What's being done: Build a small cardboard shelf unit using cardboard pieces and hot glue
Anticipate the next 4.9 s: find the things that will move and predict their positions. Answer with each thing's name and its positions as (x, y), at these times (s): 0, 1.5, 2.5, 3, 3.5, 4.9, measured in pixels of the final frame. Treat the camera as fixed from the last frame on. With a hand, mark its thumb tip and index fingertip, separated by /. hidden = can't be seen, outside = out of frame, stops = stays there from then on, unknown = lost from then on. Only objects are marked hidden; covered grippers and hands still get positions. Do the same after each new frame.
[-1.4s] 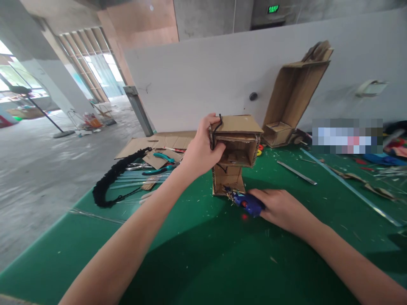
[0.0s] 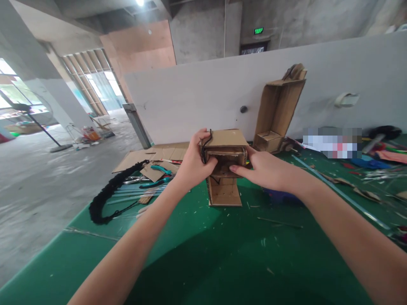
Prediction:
right hand: (231, 166)/(233, 153) (237, 144)/(231, 142) (236, 146)/(230, 143) (235, 146)/(233, 142) (237, 145)/(231, 140) (239, 143)/(235, 140)

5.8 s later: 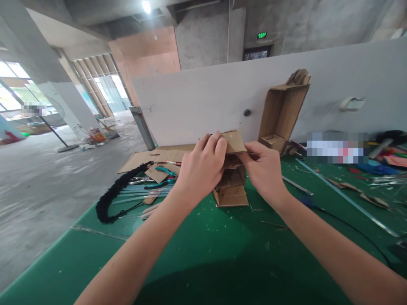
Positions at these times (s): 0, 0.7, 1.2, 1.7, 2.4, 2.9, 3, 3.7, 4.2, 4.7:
left hand: (215, 162)/(227, 144) (214, 159)/(225, 144) (220, 160)/(223, 159) (221, 161)/(231, 153) (222, 160)/(233, 153) (221, 159)/(231, 153) (222, 160)/(232, 153) stops

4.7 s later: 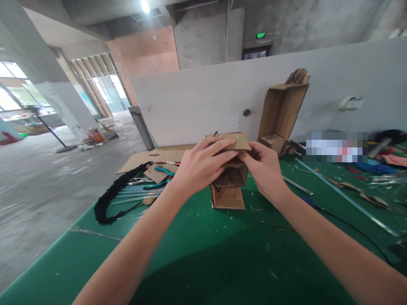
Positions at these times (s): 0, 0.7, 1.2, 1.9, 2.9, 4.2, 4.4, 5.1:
black elastic cord: (216, 134) (214, 134) (215, 133) (215, 134) hidden (209, 146) (229, 117) (231, 129)
left hand: (223, 161)/(234, 153) (223, 161)/(233, 154) (222, 161)/(237, 144) (223, 161)/(238, 144) (222, 161)/(229, 138) (210, 161)/(217, 131) (211, 161)/(221, 133) (209, 161)/(222, 143)
right hand: (237, 151)/(234, 146) (240, 151)/(233, 151) (239, 151)/(235, 149) (244, 151)/(236, 148) (240, 150)/(236, 148) (217, 127)/(216, 130) (235, 98)/(232, 100) (245, 119)/(234, 120)

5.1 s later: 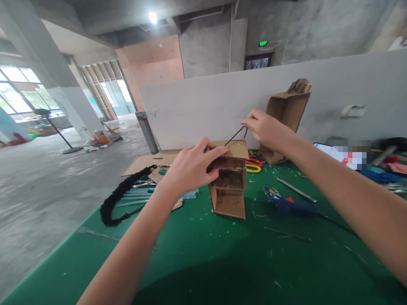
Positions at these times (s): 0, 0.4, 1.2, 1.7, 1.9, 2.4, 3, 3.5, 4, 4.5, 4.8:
small cardboard shelf unit: (229, 178) (230, 178) (226, 181) (204, 160) (201, 154) (209, 164) (222, 173) stops
black elastic cord: (235, 136) (234, 141) (202, 135) (178, 130) (168, 128) (193, 132) (213, 141) (215, 142) stops
left hand: (214, 166)/(226, 150) (217, 163)/(223, 154) (208, 154)/(217, 147) (173, 138)/(175, 129) (169, 137)/(170, 129) (186, 145)/(193, 138) (205, 156)/(215, 148) (213, 160)/(217, 142) (208, 164)/(219, 141) (216, 166)/(223, 144) (225, 157)/(219, 148)
right hand: (248, 126)/(238, 127) (245, 148)/(242, 148) unknown

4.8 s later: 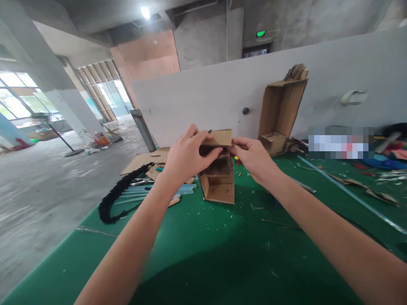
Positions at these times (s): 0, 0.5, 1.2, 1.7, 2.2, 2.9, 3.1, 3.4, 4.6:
left hand: (217, 148)/(211, 140) (222, 144)/(222, 135) (221, 143)/(222, 136) (221, 142)/(221, 134) (222, 142)/(221, 133) (224, 143)/(223, 135) (223, 143)/(222, 135) (219, 143)/(224, 134) (218, 144)/(223, 136)
right hand: (225, 145)/(221, 146) (224, 142)/(220, 148) (222, 140)/(223, 150) (221, 140)/(223, 149) (225, 140)/(221, 148) (227, 142)/(229, 150) (226, 142)/(226, 148) (223, 147)/(224, 150) (222, 146)/(223, 152)

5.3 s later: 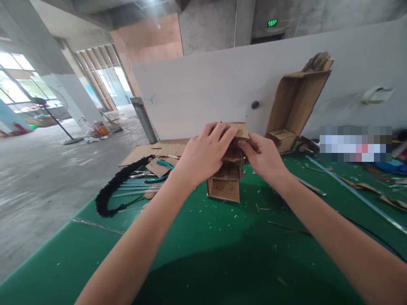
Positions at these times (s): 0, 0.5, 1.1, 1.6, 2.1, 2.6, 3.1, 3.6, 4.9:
right hand: (238, 141)/(239, 149) (237, 145)/(233, 143) (235, 146)/(235, 143) (235, 146)/(235, 143) (234, 146)/(236, 144) (236, 144)/(238, 145) (234, 144)/(236, 144) (234, 139)/(236, 145) (234, 145)/(230, 142)

